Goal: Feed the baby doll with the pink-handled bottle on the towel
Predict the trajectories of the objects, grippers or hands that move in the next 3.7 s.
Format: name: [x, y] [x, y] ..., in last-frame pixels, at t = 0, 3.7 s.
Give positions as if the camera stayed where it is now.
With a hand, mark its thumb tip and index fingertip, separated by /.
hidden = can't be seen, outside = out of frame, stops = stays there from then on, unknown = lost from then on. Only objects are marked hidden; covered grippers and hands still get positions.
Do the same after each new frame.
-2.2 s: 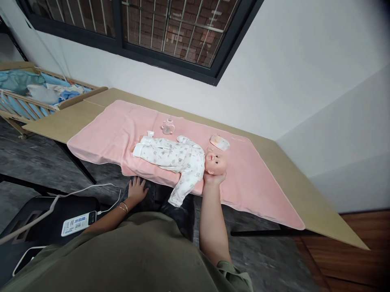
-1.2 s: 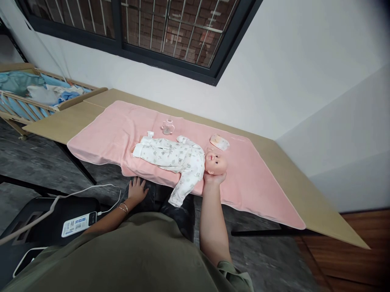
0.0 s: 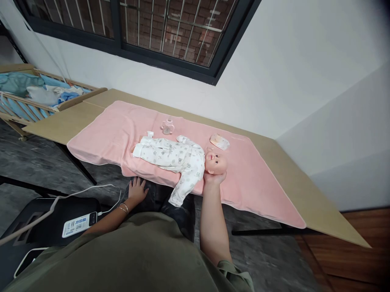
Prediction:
right hand: [223, 166]/[216, 156] [215, 168]/[219, 165]

